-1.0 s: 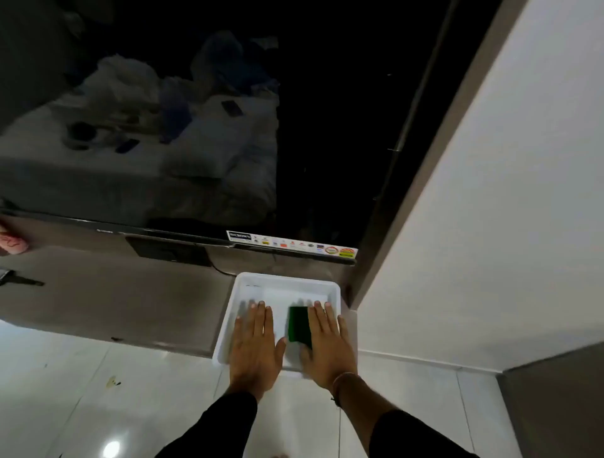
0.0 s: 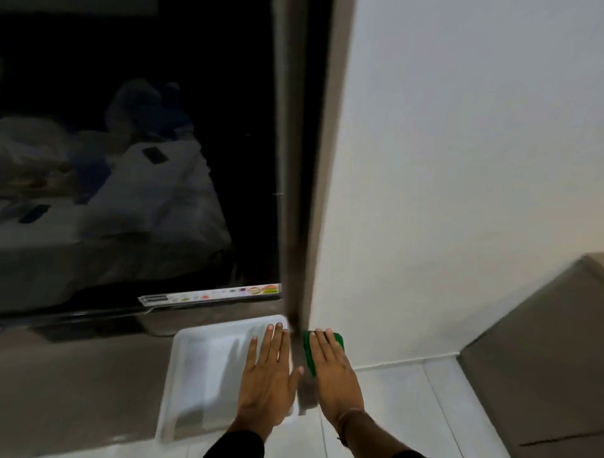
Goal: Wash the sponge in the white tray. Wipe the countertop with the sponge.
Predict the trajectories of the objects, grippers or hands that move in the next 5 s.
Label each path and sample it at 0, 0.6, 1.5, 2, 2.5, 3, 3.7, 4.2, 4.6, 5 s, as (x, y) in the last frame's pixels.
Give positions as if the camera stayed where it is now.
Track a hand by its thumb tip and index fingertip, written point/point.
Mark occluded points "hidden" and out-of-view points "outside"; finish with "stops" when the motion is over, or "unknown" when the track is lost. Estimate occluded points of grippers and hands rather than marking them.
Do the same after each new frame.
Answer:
green sponge: (324, 351) outside outside outside outside outside outside outside outside outside
left hand: (301, 365)/(283, 345) outside/(581, 407) outside outside outside outside outside outside outside outside
right hand: (313, 375)/(312, 336) outside outside outside outside outside outside outside outside outside

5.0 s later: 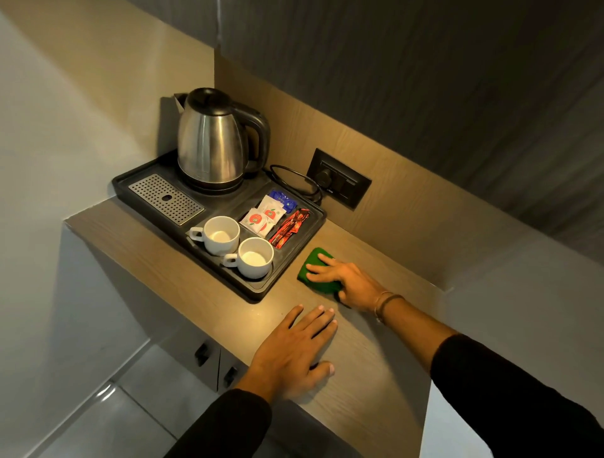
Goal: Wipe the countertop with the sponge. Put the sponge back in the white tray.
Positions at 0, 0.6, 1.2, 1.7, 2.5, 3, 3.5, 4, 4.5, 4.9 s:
green sponge: (322, 272) (341, 287) (354, 290) (380, 331) (395, 291) (405, 347) (386, 385) (274, 442) outside hidden
left hand: (335, 360)/(335, 318) (336, 360)/(336, 318) (334, 361)/(334, 319) (335, 360)/(336, 316) (333, 362)/(334, 317) (333, 362)/(332, 315) (333, 364)/(332, 317) outside/(183, 420) unknown
right hand: (345, 292)/(309, 274) (365, 307)/(329, 294) (379, 310)/(342, 296) (404, 359)/(369, 321) (391, 314)/(385, 277) (408, 377)/(398, 327) (369, 399)/(381, 358) outside/(260, 427) outside unknown

